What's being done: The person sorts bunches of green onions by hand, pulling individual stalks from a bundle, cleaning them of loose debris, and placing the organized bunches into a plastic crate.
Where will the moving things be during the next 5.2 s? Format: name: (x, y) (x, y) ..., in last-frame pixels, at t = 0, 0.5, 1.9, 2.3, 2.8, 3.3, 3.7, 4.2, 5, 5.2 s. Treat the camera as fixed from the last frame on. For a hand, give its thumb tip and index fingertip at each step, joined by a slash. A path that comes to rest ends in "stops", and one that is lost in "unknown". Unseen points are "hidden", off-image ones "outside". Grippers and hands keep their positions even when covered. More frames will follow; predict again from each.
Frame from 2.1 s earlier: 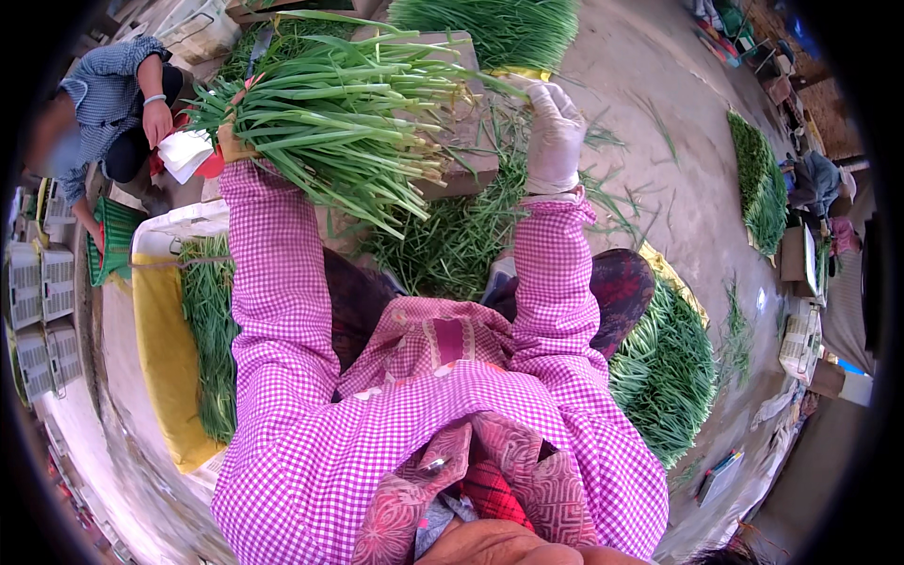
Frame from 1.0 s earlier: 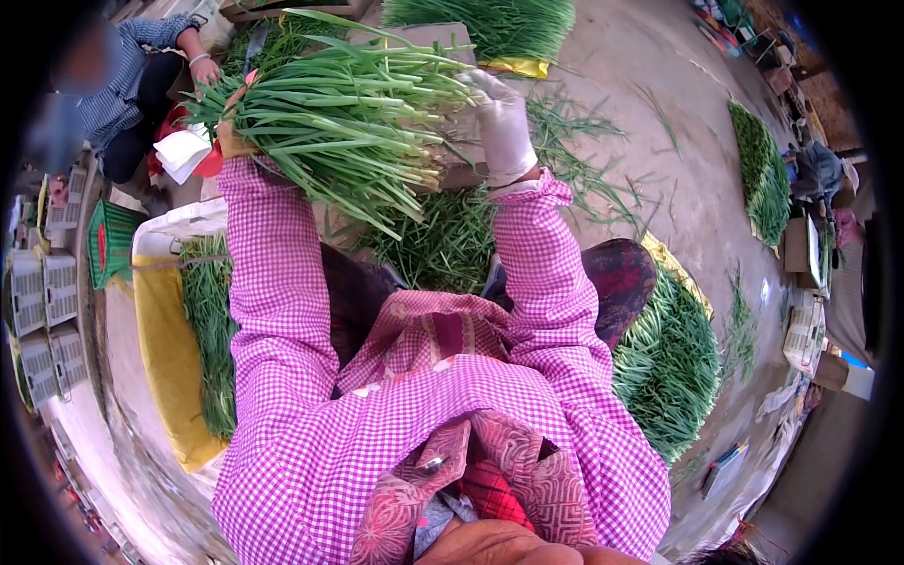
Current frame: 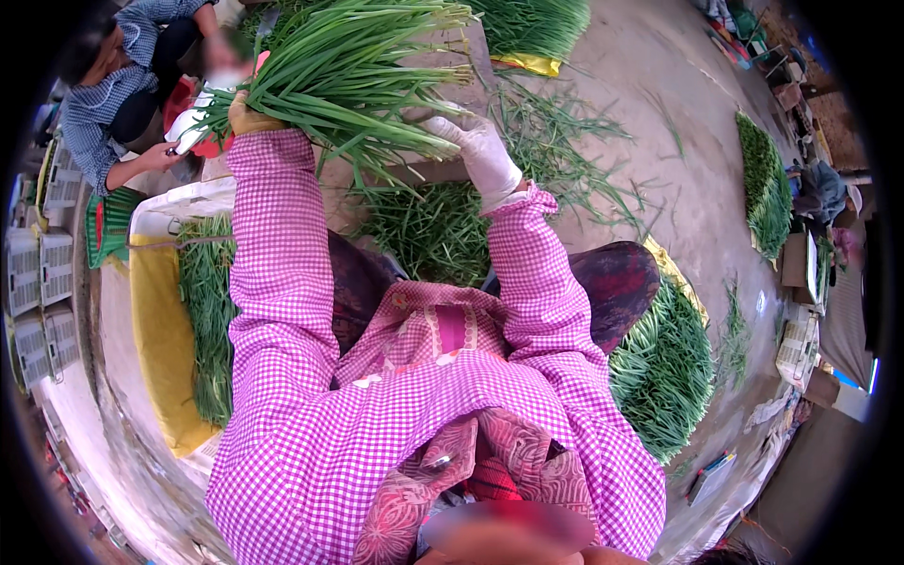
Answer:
bunch of green onions: (336, 78) (333, 76) (325, 72) (317, 76) (354, 79) (353, 83) (334, 83) (326, 87) (334, 70) (350, 72)
left hand: (252, 81)/(271, 58) (236, 95)/(256, 71) (238, 75)/(249, 59) (226, 83)/(238, 61) (256, 73)/(274, 53) (262, 64)/(272, 53) (236, 78)/(254, 56) (231, 86)/(250, 64) (243, 77)/(255, 59) (255, 65)/(266, 57)
right hand: (441, 116)/(426, 116) (466, 152)/(478, 128) (395, 149)/(387, 160) (489, 153)/(490, 147) (471, 117)/(462, 111) (427, 115)/(423, 112) (502, 156)/(504, 151) (484, 154)/(471, 162) (492, 116)/(485, 109) (445, 105)/(441, 101)

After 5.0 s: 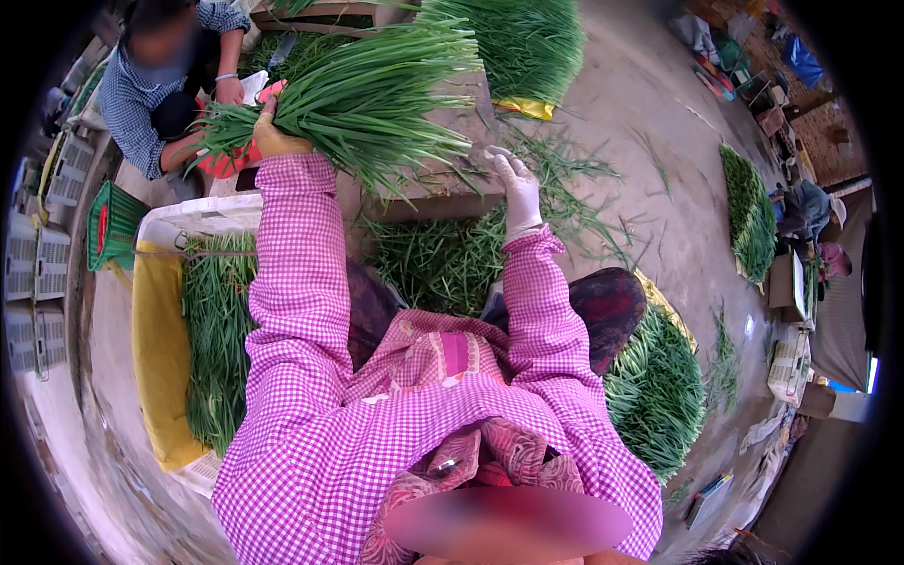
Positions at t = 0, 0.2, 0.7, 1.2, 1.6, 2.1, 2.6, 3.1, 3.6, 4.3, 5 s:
left hand: (269, 100)/(281, 84) (282, 90)/(292, 83) (269, 93)/(283, 81) (267, 96)/(276, 84) (269, 102)/(284, 85) (260, 102)/(273, 88) (259, 104)/(272, 90) (250, 96)/(268, 79) (259, 97)/(261, 85) (267, 99)/(265, 86) (256, 102)/(261, 88)
right hand: (496, 157)/(489, 150) (455, 145)/(450, 141) (527, 155)/(515, 157) (509, 164)/(501, 162) (469, 158)/(476, 148) (510, 148)/(502, 147) (528, 95)/(519, 90) (539, 82)/(518, 89) (543, 89)/(527, 85) (555, 99)/(541, 97) (584, 99)/(564, 100)

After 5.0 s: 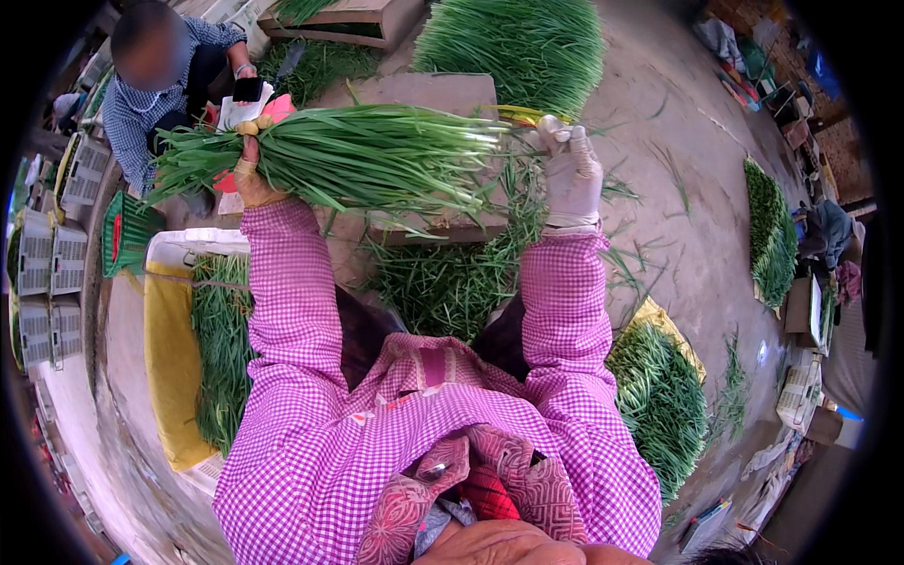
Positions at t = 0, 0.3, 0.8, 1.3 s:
bunch of green onions: (345, 155) (335, 149) (321, 147) (330, 149)
left hand: (246, 143)/(251, 129) (230, 141)/(249, 115) (227, 143)/(235, 125) (239, 135)/(252, 125)
right hand: (583, 131)/(561, 132) (491, 171)/(470, 163) (609, 143)/(586, 143) (559, 141)/(543, 140)

